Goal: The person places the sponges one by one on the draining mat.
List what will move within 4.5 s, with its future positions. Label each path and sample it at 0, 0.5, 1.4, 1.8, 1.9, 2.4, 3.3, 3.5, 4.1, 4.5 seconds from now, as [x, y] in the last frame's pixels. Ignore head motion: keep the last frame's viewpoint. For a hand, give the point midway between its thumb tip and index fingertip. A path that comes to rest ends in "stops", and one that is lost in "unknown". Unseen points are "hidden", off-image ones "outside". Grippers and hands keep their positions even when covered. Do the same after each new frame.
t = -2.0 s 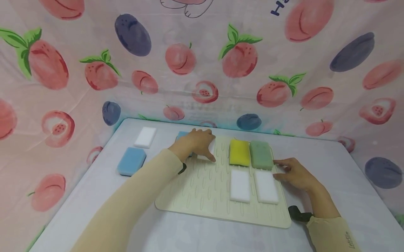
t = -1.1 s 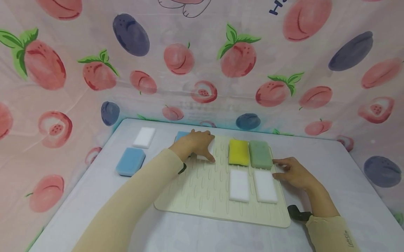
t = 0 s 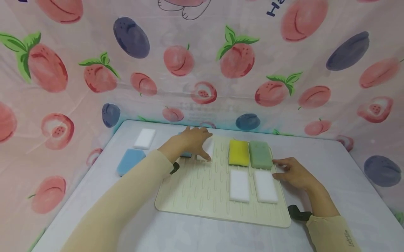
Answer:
blue sponge: [131, 162] [131, 162] [131, 162] [131, 162] [131, 162] [131, 162] [138, 162] [137, 162] [140, 162] [144, 162]
left hand: [212, 147] [206, 147] [184, 151] [173, 155] [169, 156] [156, 161] [145, 164] [145, 164] [148, 163] [152, 163]

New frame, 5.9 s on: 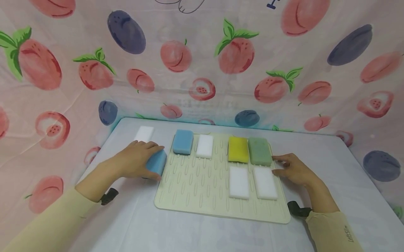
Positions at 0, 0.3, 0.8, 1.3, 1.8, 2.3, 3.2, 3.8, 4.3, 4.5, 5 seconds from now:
blue sponge: [154, 164] [158, 166] [166, 168] [171, 170] [175, 172] stops
left hand: [163, 163] [167, 164] [175, 166] [180, 168] [185, 171] [186, 172] [187, 170] [180, 160] [169, 150] [165, 147] [156, 143]

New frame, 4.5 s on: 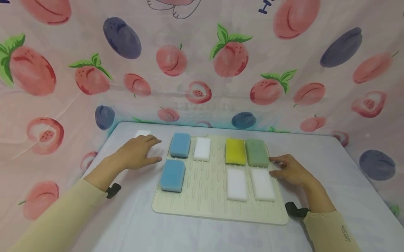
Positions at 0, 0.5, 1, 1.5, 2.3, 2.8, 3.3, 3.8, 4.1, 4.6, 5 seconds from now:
white sponge: [142, 134] [142, 134] [142, 134] [142, 134] [144, 139] [144, 139] [143, 139] [143, 139] [142, 139] [141, 141] [143, 142]
left hand: [162, 150] [153, 146] [150, 142] [149, 140] [150, 141] [150, 141] [150, 141] [150, 140] [150, 140] [151, 141] [153, 143]

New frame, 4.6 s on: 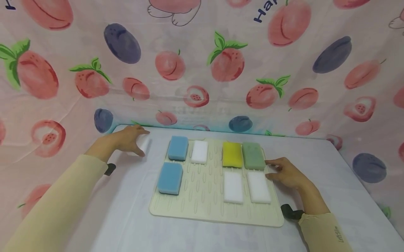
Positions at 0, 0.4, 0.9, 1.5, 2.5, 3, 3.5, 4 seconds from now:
white sponge: [141, 143] [142, 144] [147, 146] [158, 149] [171, 158] [179, 163] [188, 168] hidden
left hand: [149, 144] [151, 145] [156, 146] [166, 149] [181, 159] [188, 162] [197, 167] unknown

